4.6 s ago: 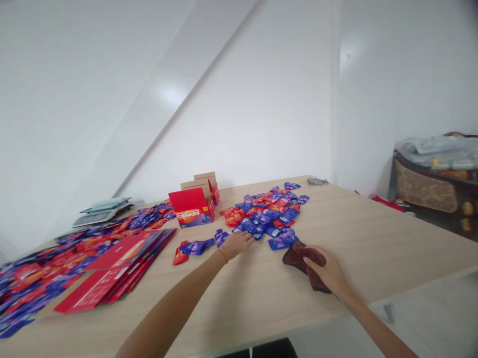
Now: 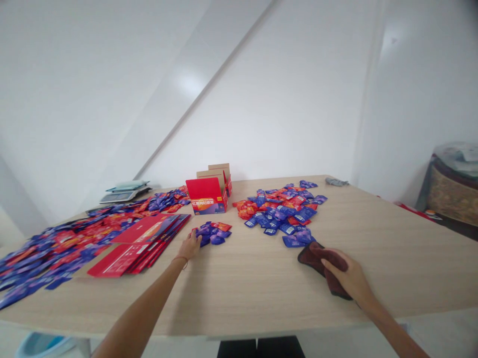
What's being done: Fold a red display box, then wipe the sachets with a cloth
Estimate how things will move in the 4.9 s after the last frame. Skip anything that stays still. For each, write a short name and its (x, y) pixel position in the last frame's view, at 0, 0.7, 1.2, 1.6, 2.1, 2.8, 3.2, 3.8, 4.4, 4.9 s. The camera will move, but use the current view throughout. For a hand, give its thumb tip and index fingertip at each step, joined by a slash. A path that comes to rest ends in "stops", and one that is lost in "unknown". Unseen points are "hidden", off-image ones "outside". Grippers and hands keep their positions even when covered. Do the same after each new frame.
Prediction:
purple sachet: (292, 241) (292, 241) (292, 241) (292, 241) (292, 241) (289, 238) (277, 244) (253, 278) stops
left hand: (204, 237)/(199, 231) (252, 298)/(263, 278) (258, 305)/(270, 283) (257, 305)/(269, 283) (286, 257)/(288, 243) (286, 246)/(284, 233) (273, 231)/(265, 239) (260, 256)/(245, 259) (255, 253)/(257, 250) (240, 327)/(258, 313)

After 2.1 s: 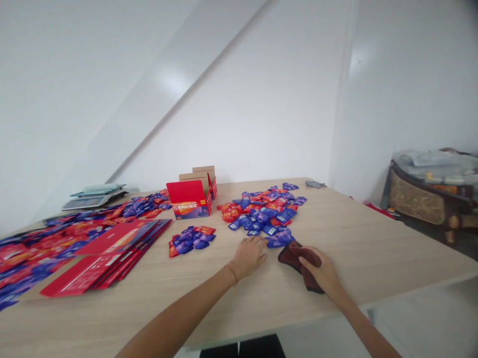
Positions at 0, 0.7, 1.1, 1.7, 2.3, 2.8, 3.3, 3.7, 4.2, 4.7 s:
brown cloth: (301, 264) (301, 263) (301, 264) (301, 265) (300, 264) (298, 267) (238, 267) (231, 294) (238, 264) (229, 277)
purple sachet: (275, 242) (271, 240) (258, 246) (234, 283) (236, 282) (235, 282) (233, 289) (232, 292) (234, 287) (232, 294)
left hand: (267, 258)/(270, 244) (268, 247)/(266, 235) (255, 234)/(247, 242) (242, 259)/(227, 264) (237, 257)/(239, 253) (219, 335)/(237, 318) stops
right hand: (302, 258)/(300, 250) (302, 258)/(300, 250) (302, 258)/(301, 250) (302, 259)/(301, 251) (302, 259)/(301, 252) (298, 264)/(295, 257) (239, 260)/(238, 253) (230, 296)/(219, 295) (240, 264)/(231, 263) (230, 271)/(224, 264)

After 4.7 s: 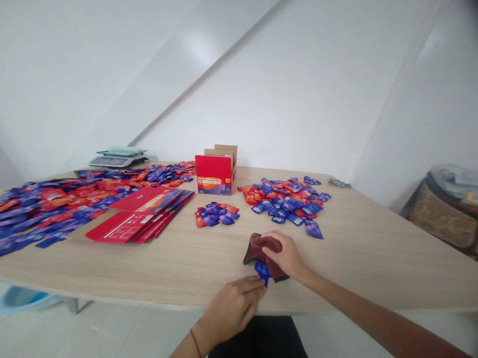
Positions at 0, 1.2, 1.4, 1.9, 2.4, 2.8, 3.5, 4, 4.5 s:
brown cloth: (265, 255) (269, 239) (286, 235) (303, 249) (303, 249) (303, 249) (301, 249) (275, 260) (271, 268)
purple sachet: (264, 270) (265, 261) (265, 260) (266, 261) (267, 254) (271, 257) (272, 268) (268, 276) (267, 283)
left hand: (256, 305)/(273, 292) (257, 304)/(273, 292) (256, 305)/(273, 293) (268, 274)/(256, 255) (266, 270)/(261, 253) (253, 269)/(262, 258) (264, 308)/(276, 300) stops
right hand: (266, 249)/(261, 241) (271, 236)/(265, 231) (284, 229)/(280, 223) (305, 248)/(300, 240) (305, 249)/(299, 241) (304, 249)/(299, 241) (304, 249)/(298, 242) (276, 251)/(271, 242) (272, 265)/(264, 260)

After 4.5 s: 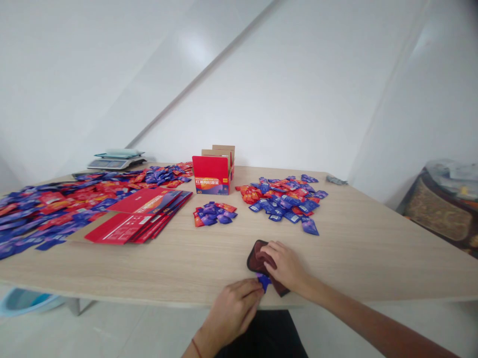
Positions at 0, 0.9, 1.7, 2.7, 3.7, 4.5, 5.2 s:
brown cloth: (267, 265) (264, 264) (266, 259) (303, 237) (333, 254) stops
purple sachet: (264, 279) (263, 281) (267, 275) (275, 267) (290, 261) (252, 206) (253, 209)
left hand: (257, 304)/(269, 295) (258, 303)/(269, 296) (257, 303)/(270, 296) (257, 303)/(270, 295) (279, 261)/(271, 243) (257, 221)/(260, 220) (259, 229)/(269, 219)
right hand: (268, 262)/(260, 257) (266, 257)/(259, 250) (268, 257)/(261, 253) (304, 229)/(301, 222) (337, 251)/(333, 242) stops

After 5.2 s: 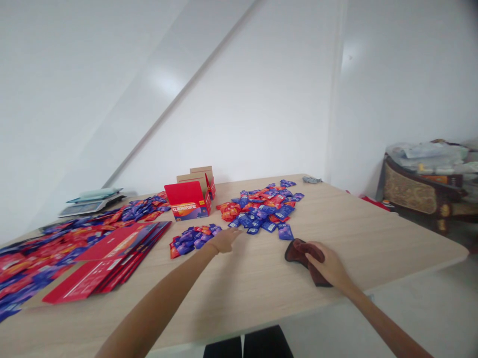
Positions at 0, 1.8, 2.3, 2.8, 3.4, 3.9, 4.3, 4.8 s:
purple sachet: (252, 230) (252, 230) hidden hidden (249, 278) (245, 273) (248, 279) (247, 283)
left hand: (236, 248)/(245, 235) (259, 248)/(257, 241) unknown
right hand: (309, 254)/(306, 247) (308, 253)/(305, 247) (308, 253)/(305, 246) (309, 253)/(306, 246) (309, 254)/(306, 247) (309, 254)/(307, 247) (307, 256)/(306, 243) (305, 263)/(298, 255)

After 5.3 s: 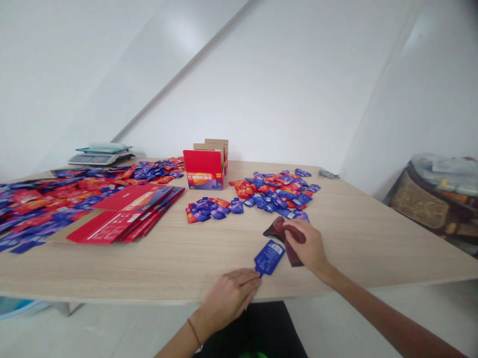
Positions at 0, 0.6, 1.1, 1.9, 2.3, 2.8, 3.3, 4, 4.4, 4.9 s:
brown cloth: (286, 239) (262, 264) (274, 248) (261, 261) (267, 253) (277, 241) (287, 234) stops
purple sachet: (269, 258) (260, 270) (266, 262) (261, 273) (264, 265) (268, 260) (271, 259) (267, 256) (262, 255) (263, 262)
left hand: (255, 292)/(266, 285) (255, 291)/(266, 285) (254, 292)/(266, 285) (254, 292)/(266, 286) (253, 293)/(266, 285) (253, 292)/(268, 285) (254, 288)/(265, 285) (259, 268)/(257, 255) (248, 263)/(252, 250) (253, 287)/(262, 279)
right hand: (289, 232)/(283, 228) (264, 260)/(256, 261) (277, 245)/(270, 243) (264, 257)/(257, 254) (268, 250)/(262, 249) (278, 240)/(273, 237) (281, 226)/(279, 225) stops

